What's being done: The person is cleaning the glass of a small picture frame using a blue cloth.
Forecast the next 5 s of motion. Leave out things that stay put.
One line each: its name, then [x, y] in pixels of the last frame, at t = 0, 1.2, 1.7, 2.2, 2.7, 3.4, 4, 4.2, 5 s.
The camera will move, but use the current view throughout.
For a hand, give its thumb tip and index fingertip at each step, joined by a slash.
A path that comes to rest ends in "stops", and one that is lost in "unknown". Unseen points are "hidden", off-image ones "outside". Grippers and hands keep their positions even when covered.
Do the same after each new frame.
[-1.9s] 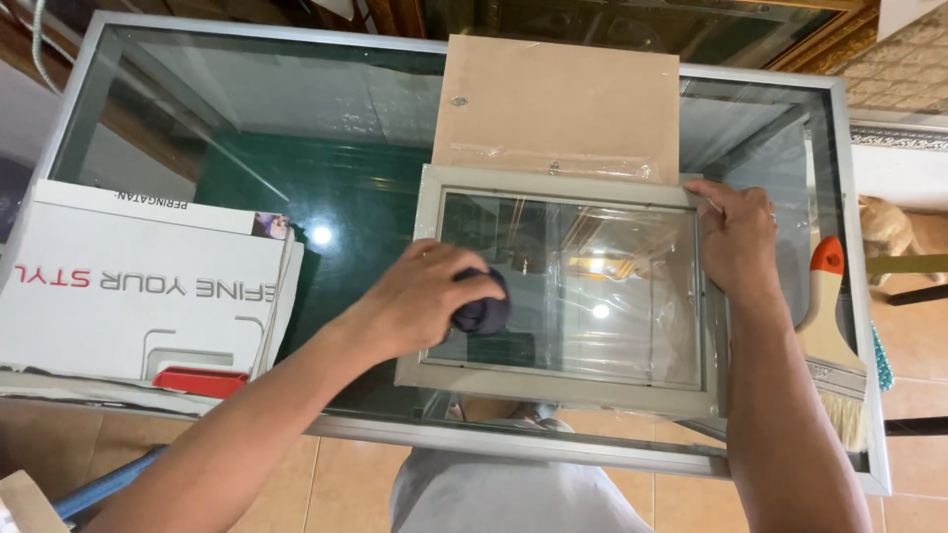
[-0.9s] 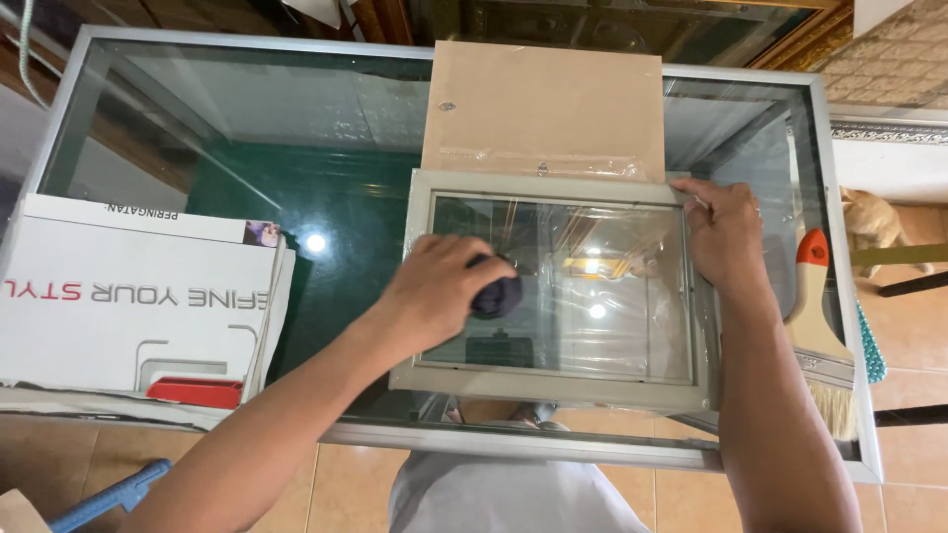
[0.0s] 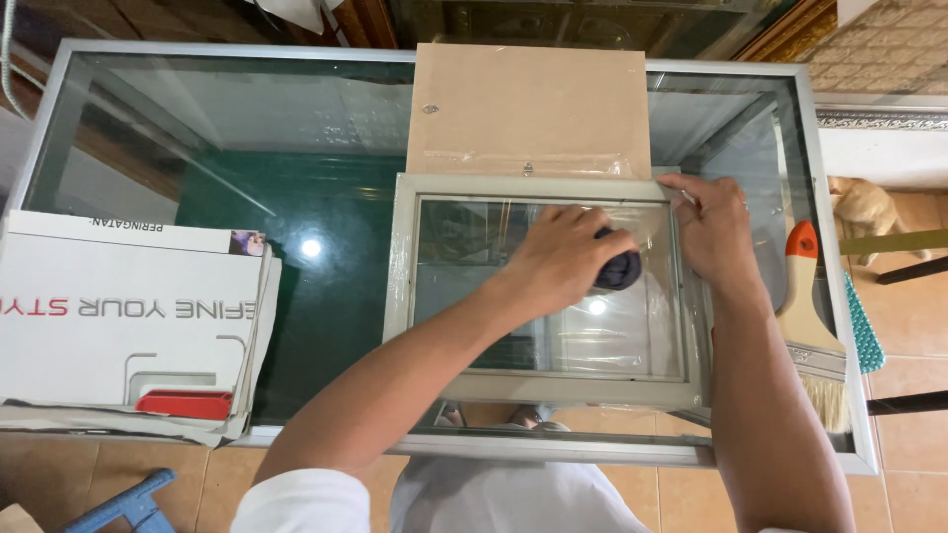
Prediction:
dark blue cloth: [618, 262] [657, 200] [656, 206] [501, 334] [463, 227] [615, 343] [446, 291] [656, 298] [642, 255]
left hand: [591, 262]/[624, 247] [643, 241]/[632, 168] [432, 166]/[424, 151] [425, 170]/[419, 174] [422, 173]/[414, 177] [415, 169]/[409, 174] [426, 167]/[415, 172] stops
right hand: [682, 205]/[660, 181] [673, 203]/[676, 161] [634, 224]/[671, 166] [499, 364]/[500, 306] [460, 250]/[464, 200] [610, 362]/[622, 315] [444, 313]/[456, 266] [633, 306]/[667, 273] [627, 268]/[661, 234]

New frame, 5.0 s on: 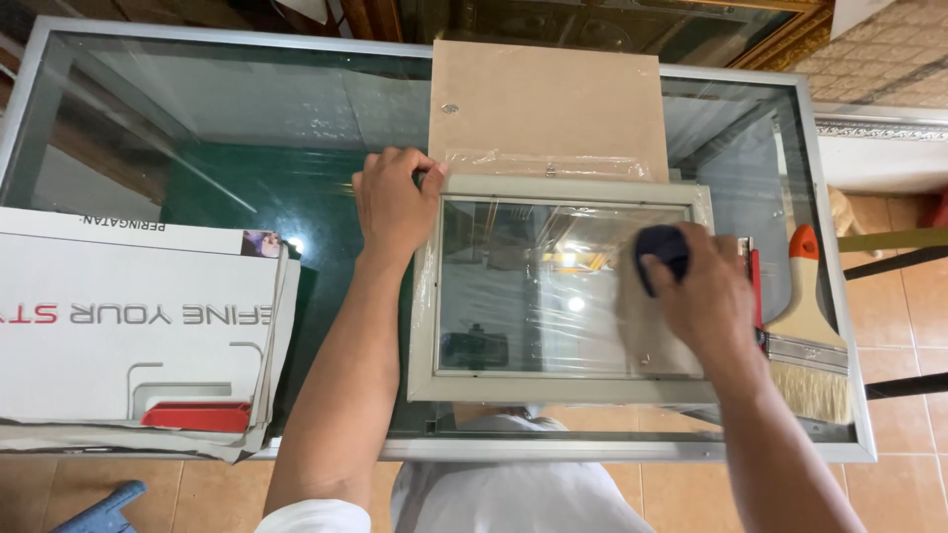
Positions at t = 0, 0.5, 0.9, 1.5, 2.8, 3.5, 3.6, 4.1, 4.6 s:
dark blue cloth: [661, 256] [458, 206] [466, 329] [643, 227] [670, 346] [594, 294] [675, 302] [457, 259] [612, 255]
right hand: [647, 269]/[677, 236] [461, 229]/[467, 186] [479, 345]/[470, 296] [640, 240]/[650, 202] [683, 371]/[658, 331] [594, 319]/[592, 269] [672, 317]/[684, 271] [458, 279]/[473, 246] [601, 270]/[635, 244]

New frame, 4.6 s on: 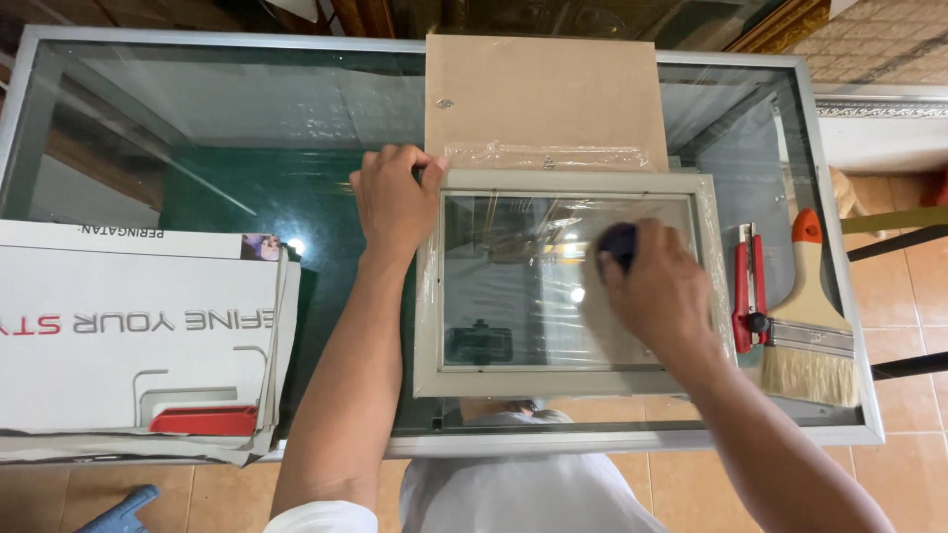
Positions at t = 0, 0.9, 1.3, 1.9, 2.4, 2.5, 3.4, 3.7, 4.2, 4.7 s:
dark blue cloth: [619, 249] [514, 216] [461, 295] [486, 214] [675, 230] [672, 273] [504, 314] [688, 323] [460, 313] [591, 274]
right hand: [608, 264]/[642, 237] [507, 234]/[530, 198] [471, 319]/[466, 277] [490, 233]/[499, 193] [679, 248]/[677, 207] [686, 299]/[668, 251] [515, 336]/[498, 291] [683, 349]/[689, 296] [464, 342]/[471, 285] [582, 290]/[612, 261]

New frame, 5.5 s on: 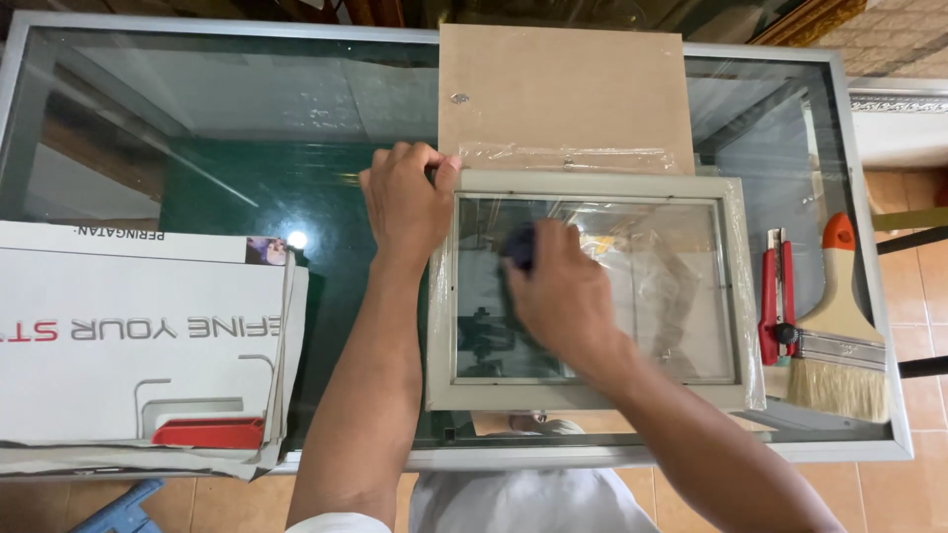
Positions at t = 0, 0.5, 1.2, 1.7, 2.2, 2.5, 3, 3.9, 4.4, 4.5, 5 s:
dark blue cloth: [521, 249] [706, 243] [472, 338] [476, 215] [700, 234] [701, 360] [475, 338] [597, 279] [466, 243] [480, 237] [559, 224]
right hand: [511, 266]/[540, 230] [700, 248]/[736, 231] [486, 370]/[479, 323] [487, 237]/[495, 207] [700, 243]/[712, 208] [714, 388]/[693, 342] [497, 350]/[464, 317] [584, 290]/[610, 248] [460, 260]/[490, 232] [473, 250]/[501, 225] [557, 228]/[584, 210]

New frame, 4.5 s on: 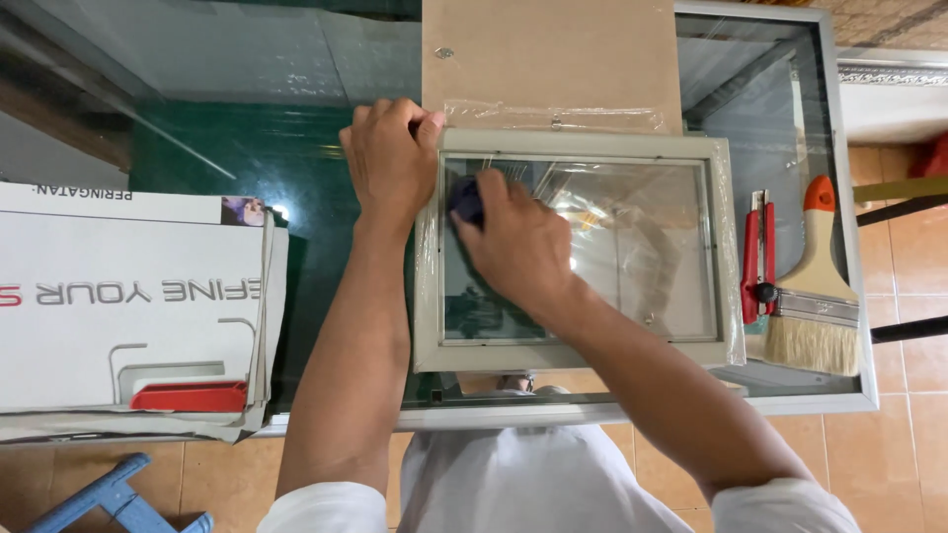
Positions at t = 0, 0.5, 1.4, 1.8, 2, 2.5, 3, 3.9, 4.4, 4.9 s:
dark blue cloth: [468, 198] [548, 186] [450, 170] [682, 182] [689, 199] [615, 292] [643, 279] [691, 223] [536, 186] [510, 186]
right hand: [461, 212]/[490, 185] [546, 191]/[574, 172] [452, 193]/[473, 162] [677, 187]/[703, 162] [687, 209]/[707, 171] [609, 308]/[626, 261] [635, 289]/[661, 250] [686, 228]/[727, 216] [533, 195]/[564, 170] [506, 197]/[537, 171]

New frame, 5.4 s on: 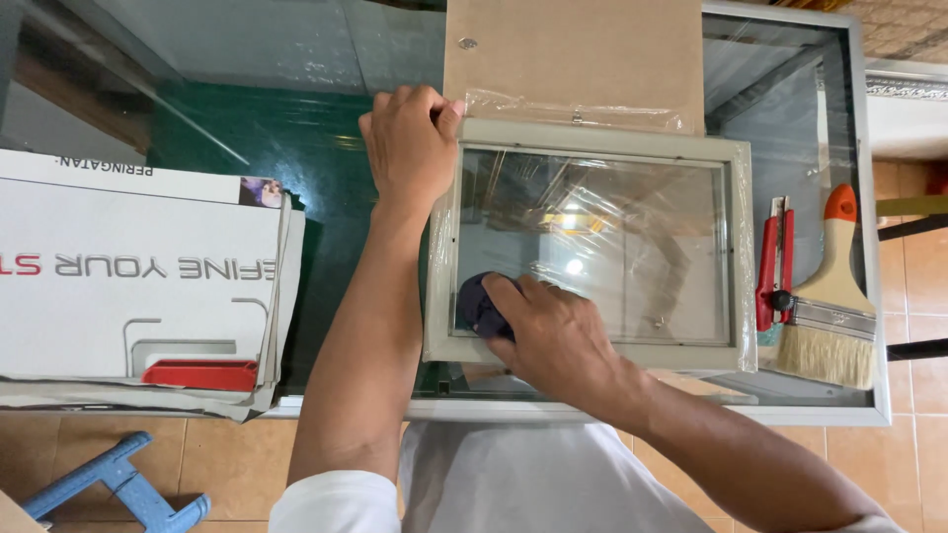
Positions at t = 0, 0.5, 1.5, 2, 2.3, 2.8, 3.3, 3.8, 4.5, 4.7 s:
dark blue cloth: [483, 305] [533, 177] [515, 272] [726, 286] [521, 233] [700, 228] [564, 195] [507, 176] [475, 172] [558, 181]
right hand: [500, 334]/[493, 284] [534, 186]/[555, 155] [516, 291]/[530, 241] [720, 291]/[747, 270] [516, 244]/[550, 216] [695, 234]/[734, 214] [566, 204]/[597, 181] [503, 193]/[535, 163] [473, 190]/[506, 165] [558, 197]/[577, 171]

